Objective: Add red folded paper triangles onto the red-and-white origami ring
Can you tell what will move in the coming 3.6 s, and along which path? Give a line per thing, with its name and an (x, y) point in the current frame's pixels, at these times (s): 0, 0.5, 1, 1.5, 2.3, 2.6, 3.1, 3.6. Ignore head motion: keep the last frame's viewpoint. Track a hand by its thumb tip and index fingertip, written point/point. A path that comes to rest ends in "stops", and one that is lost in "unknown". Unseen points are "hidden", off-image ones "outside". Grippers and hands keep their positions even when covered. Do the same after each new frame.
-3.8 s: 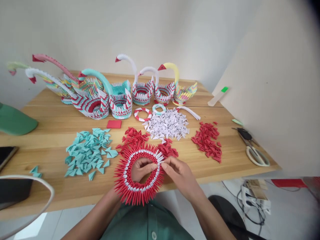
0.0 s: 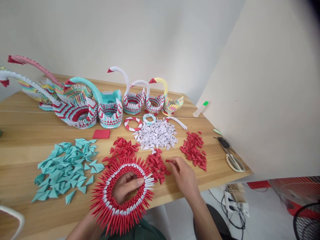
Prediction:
red folded paper triangle: hidden hidden (157, 176) (156, 182) (153, 184) stops
right hand: (172, 163)/(168, 162) (174, 162)/(168, 161) (158, 178)/(156, 175) (160, 176)/(156, 178) (156, 181)/(156, 182) (155, 182)/(156, 183) (155, 182)/(157, 185) (155, 179)/(156, 171)

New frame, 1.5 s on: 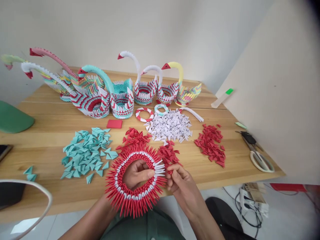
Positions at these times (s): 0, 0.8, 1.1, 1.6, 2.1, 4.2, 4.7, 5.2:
left hand: (155, 170)/(154, 173) (158, 173)/(151, 173) (157, 172)/(151, 172) (162, 178)/(153, 176) (164, 176)/(152, 176) unknown
right hand: (173, 169)/(169, 170) (169, 173)/(169, 174) (168, 175)/(169, 175) (168, 175)/(169, 177) (167, 171)/(168, 164) (178, 166)/(177, 166) (180, 163)/(177, 164) (173, 166)/(172, 162)

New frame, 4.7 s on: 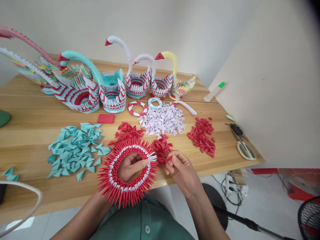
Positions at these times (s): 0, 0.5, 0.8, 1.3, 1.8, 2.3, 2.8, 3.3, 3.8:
red-and-white origami ring: (128, 171) (128, 172) (127, 172) (127, 175) (129, 176) (128, 173) (132, 178) stops
red folded paper triangle: (169, 159) (164, 160) (161, 162) (160, 166) (160, 167) (159, 170) (158, 167) (158, 166) (158, 170)
left hand: (152, 159)/(143, 165) (150, 161)/(144, 166) (151, 163)/(146, 166) (151, 165)/(145, 167) (150, 165)/(145, 166) (150, 166)/(145, 170) (156, 168)/(150, 167) (153, 167)/(150, 166) (154, 170)/(149, 169)
right hand: (172, 156)/(170, 157) (166, 159)/(165, 154) (164, 162)/(162, 159) (163, 164)/(163, 164) (160, 165)/(160, 166) (159, 169)/(161, 170) (158, 165)/(163, 161) (160, 165)/(158, 170) (159, 167)/(159, 172)

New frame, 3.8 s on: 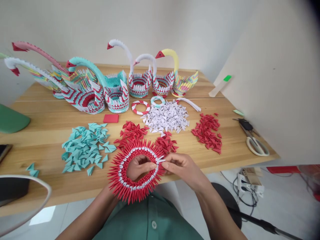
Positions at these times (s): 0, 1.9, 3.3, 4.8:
red folded paper triangle: hidden (170, 159) (167, 163) (163, 164)
right hand: (162, 163)/(163, 168) (171, 158)/(171, 160) (168, 163)/(169, 163) (164, 163)/(164, 149)

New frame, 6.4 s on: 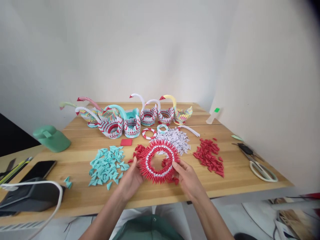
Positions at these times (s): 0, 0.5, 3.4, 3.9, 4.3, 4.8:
red-and-white origami ring: (158, 161) (159, 161) (149, 176) stops
left hand: (141, 158)/(150, 157) (148, 162)/(151, 159) unknown
right hand: (172, 162)/(169, 160) (172, 161)/(166, 160) (164, 151)/(159, 151) unknown

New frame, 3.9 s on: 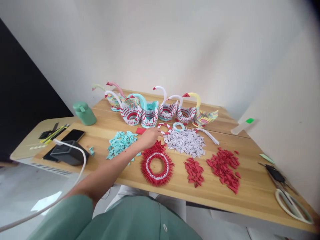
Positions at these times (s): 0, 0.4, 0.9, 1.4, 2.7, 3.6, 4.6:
left hand: (156, 136)/(163, 137) (140, 148)/(144, 146) (140, 154)/(142, 149) (141, 150)/(143, 148) (130, 171)/(134, 167) (130, 171)/(134, 169) (100, 149)/(105, 140)

